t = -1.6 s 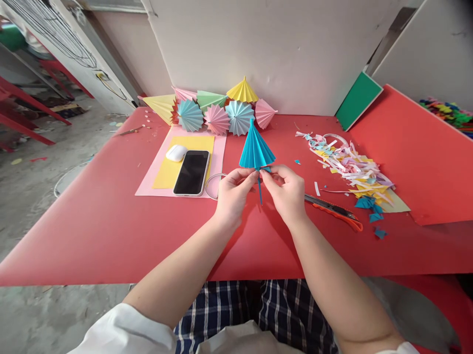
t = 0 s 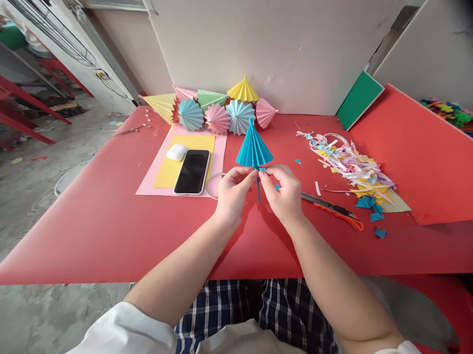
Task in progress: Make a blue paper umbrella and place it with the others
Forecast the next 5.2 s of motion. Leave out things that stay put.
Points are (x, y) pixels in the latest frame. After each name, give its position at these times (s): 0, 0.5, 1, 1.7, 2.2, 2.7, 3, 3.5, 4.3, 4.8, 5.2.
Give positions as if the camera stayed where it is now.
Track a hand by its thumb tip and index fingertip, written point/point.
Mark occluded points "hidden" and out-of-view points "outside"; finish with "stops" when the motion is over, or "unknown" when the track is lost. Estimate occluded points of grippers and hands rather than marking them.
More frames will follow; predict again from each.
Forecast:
blue paper umbrella: (253, 150) (255, 148) (254, 148) (254, 151) (241, 147) (242, 147) (244, 146) (254, 148) stops
small blue paper strip: (262, 170) (263, 169) (266, 167) (263, 168) (256, 162) (256, 161) (257, 162) (265, 166) (265, 167) (262, 168) (261, 169)
right hand: (264, 173)/(259, 176) (263, 172)/(261, 172) (266, 169)/(263, 170) (264, 172)/(262, 172) (254, 179)/(256, 174) (254, 178)/(254, 183) (253, 179)/(253, 184) (265, 169)/(263, 165) (266, 169)/(262, 170) (264, 172)/(260, 173) (261, 171)/(260, 173)

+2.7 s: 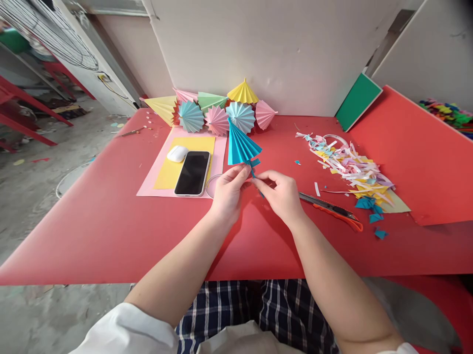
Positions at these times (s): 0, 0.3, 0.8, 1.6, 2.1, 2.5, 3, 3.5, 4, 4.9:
blue paper umbrella: (242, 148) (244, 147) (253, 149) (259, 149) (258, 149) (257, 149) (257, 150) (257, 151) (258, 150) (263, 149)
small blue paper strip: (256, 162) (257, 163) (264, 167) (264, 168) (262, 169) stops
left hand: (250, 167)/(249, 172) (251, 167)/(249, 172) (259, 173)/(261, 173) (258, 171)/(259, 169) (259, 173)/(258, 170) (259, 172)/(257, 171) (258, 173)/(255, 173) (260, 174)/(254, 173) (261, 175)/(253, 173) (261, 175)/(257, 173)
right hand: (253, 179)/(254, 184) (253, 180)/(253, 186) (264, 170)/(262, 167) (266, 171)/(261, 171) (263, 173)/(259, 174) (261, 172)/(259, 174) (260, 174)/(258, 175) (261, 174)/(258, 173) (264, 171)/(259, 172) (265, 171)/(261, 172)

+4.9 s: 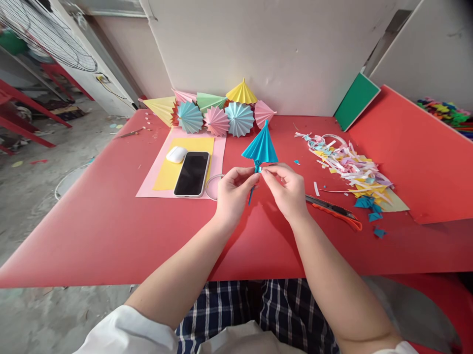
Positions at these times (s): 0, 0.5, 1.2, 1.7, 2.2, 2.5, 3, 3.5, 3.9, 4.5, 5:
blue paper umbrella: (262, 149) (263, 148) (262, 149) (266, 149) (264, 146) (262, 146) (270, 149) (272, 148) (272, 147) (271, 146) (277, 148)
left hand: (260, 175)/(256, 173) (261, 176)/(259, 171) (258, 177)/(257, 172) (258, 177)/(261, 173) (259, 177)/(259, 169) (258, 176)/(258, 169) (262, 177)/(261, 173) (264, 179)/(263, 174) (263, 176)/(261, 176) (265, 177)/(268, 183) (270, 179)/(272, 188)
right hand: (265, 171)/(260, 172) (266, 171)/(261, 171) (265, 173)/(257, 171) (265, 174)/(257, 170) (264, 173)/(257, 169) (262, 173)/(256, 167) (267, 167)/(262, 167) (266, 168)/(262, 167) (267, 167)/(264, 168) (268, 165)/(262, 167) (271, 165)/(270, 167)

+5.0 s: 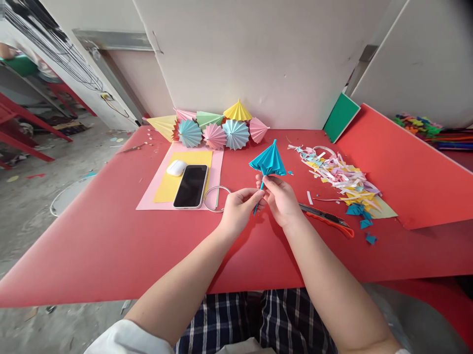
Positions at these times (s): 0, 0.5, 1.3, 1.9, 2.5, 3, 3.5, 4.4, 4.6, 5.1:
blue paper umbrella: (269, 162) (276, 163) (267, 158) (263, 156) (277, 162) (272, 163) (236, 190) (225, 188) (225, 190) (227, 186)
left hand: (264, 190)/(267, 199) (269, 194)/(269, 202) (264, 191)/(258, 195) (262, 189)/(267, 195) (267, 193)/(270, 200) (253, 184)/(257, 198) (232, 168)/(240, 173) (221, 167)/(228, 173) (220, 168)/(223, 178) (224, 169)/(226, 169)
right hand: (264, 177)/(264, 179) (272, 172)/(270, 174) (269, 174)/(265, 177) (269, 173)/(267, 176) (273, 172)/(269, 175) (268, 174)/(265, 177) (242, 198)/(241, 206) (242, 200)/(237, 201) (238, 202)/(234, 198) (237, 199)/(236, 201)

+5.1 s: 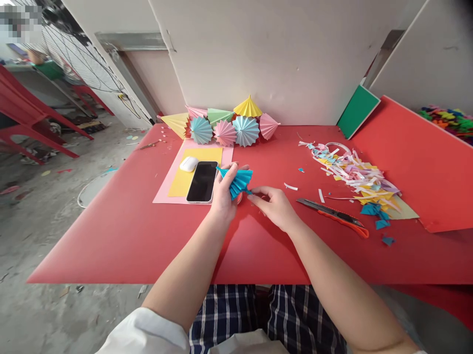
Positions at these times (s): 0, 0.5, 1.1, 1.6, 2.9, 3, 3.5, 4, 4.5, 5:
blue paper umbrella: (238, 182) (234, 186) (242, 188) (246, 235) (238, 214) (237, 214) (239, 215) (241, 216) (241, 220) (250, 214)
orange utility knife: (337, 215) (337, 215) (337, 215) (337, 215) (330, 212) (331, 214) (307, 223) (298, 237) (314, 220) (322, 219)
left hand: (236, 165)/(237, 165) (231, 166)/(231, 177) (233, 174)/(233, 167) (258, 216)/(255, 224) (266, 208)/(259, 207) (269, 211)/(260, 208) (268, 211)/(266, 213) (268, 211)/(263, 213) (275, 220)/(271, 222) (245, 231)/(277, 187)
right hand: (248, 195)/(247, 196) (243, 199)/(240, 201) (255, 197)/(254, 202) (273, 221)/(269, 222) (317, 206)/(320, 205) (318, 211)/(322, 210) (295, 216)/(290, 207) (286, 224)/(280, 213) (287, 216)/(289, 207) (294, 212)/(298, 204)

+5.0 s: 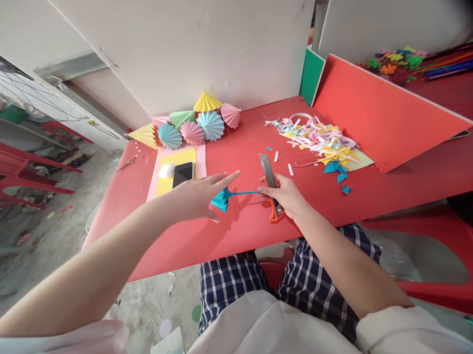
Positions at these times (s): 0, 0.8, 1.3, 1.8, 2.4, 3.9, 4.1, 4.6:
blue paper umbrella: (221, 200) (222, 197) (223, 204) (229, 212) (225, 212) stops
orange utility knife: (272, 188) (275, 189) (272, 191) (270, 193) (276, 193) (264, 210) stops
left hand: (218, 214)/(236, 170) (221, 206)/(224, 175) (227, 212)/(230, 181) (243, 225)/(241, 190) (252, 200)/(248, 204) (252, 203)/(245, 202) stops
right hand: (258, 188)/(261, 180) (262, 188)/(264, 182) (259, 192)/(261, 185) (259, 194)/(260, 187) (267, 188)/(265, 190) (267, 215)/(262, 200) stops

